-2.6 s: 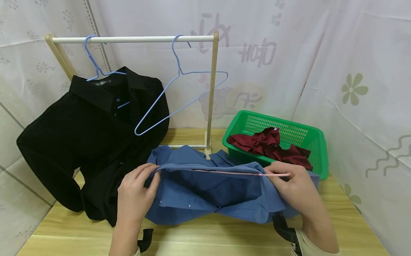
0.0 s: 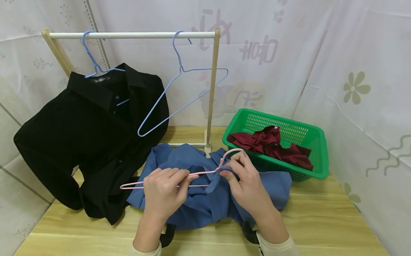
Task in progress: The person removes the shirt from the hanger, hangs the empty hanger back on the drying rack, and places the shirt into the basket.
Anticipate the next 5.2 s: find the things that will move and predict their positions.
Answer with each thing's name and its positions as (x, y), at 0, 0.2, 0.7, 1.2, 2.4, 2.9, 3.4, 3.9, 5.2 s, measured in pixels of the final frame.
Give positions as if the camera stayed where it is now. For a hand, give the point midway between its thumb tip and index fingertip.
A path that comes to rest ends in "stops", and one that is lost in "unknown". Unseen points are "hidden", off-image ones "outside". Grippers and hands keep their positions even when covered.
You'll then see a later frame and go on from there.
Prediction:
blue shirt: (211, 193) (211, 194) (210, 195) (211, 195) (214, 192) (218, 193) (220, 193) (221, 193) (223, 192)
pink hanger: (207, 176) (207, 177) (206, 177) (204, 177) (191, 178) (183, 177) (177, 174) (177, 171) (188, 166)
left hand: (198, 174) (199, 173) (198, 174) (193, 174) (174, 174) (164, 173) (157, 176) (145, 179) (116, 193)
right hand: (230, 175) (229, 173) (230, 176) (231, 176) (241, 179) (246, 180) (257, 174) (268, 170) (283, 164)

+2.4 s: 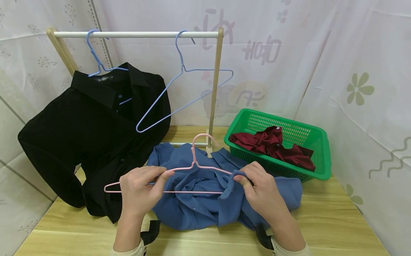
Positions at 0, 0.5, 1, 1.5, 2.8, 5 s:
blue shirt: (215, 192) (219, 193) (221, 193) (222, 193) (225, 192) (221, 190)
pink hanger: (193, 177) (185, 176) (179, 174) (179, 170) (190, 165) hidden
left hand: (176, 173) (166, 172) (159, 175) (147, 178) (118, 191) unknown
right hand: (243, 179) (248, 180) (259, 174) (270, 170) (285, 164) (222, 95)

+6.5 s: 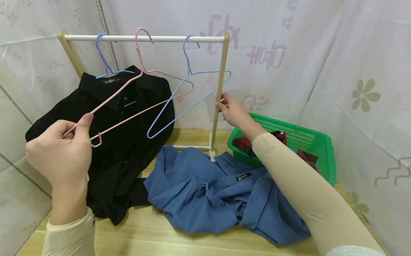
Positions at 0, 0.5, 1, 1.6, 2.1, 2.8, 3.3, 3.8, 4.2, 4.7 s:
pink hanger: hidden (159, 83) (171, 87) (173, 90) stops

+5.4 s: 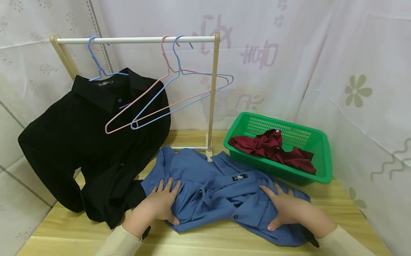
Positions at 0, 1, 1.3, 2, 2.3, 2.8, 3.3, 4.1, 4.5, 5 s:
blue shirt: (223, 195) (219, 198) (217, 201) (225, 206) (226, 206) (221, 201) (217, 200) stops
left hand: (187, 203) (220, 210) (225, 215) (214, 198) (223, 204) (214, 198) (213, 197) (215, 197) (215, 198) (209, 198)
right hand: (271, 207) (240, 206) (227, 202) (229, 199) (213, 197) (221, 198) (222, 195) (221, 194) (222, 196) (225, 199)

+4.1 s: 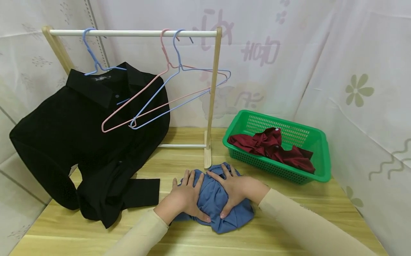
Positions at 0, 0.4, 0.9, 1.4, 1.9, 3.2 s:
blue shirt: (216, 199) (216, 199) (216, 197) (215, 187) (222, 157) hidden
left hand: (214, 196) (213, 197) (208, 197) (209, 174) (217, 144) unknown
right hand: (220, 193) (221, 195) (224, 198) (230, 178) (243, 147) unknown

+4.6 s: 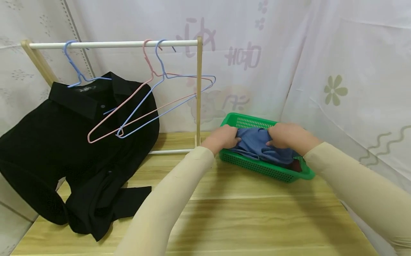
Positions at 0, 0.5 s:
left hand: (246, 138) (252, 152)
right hand: (276, 140) (261, 145)

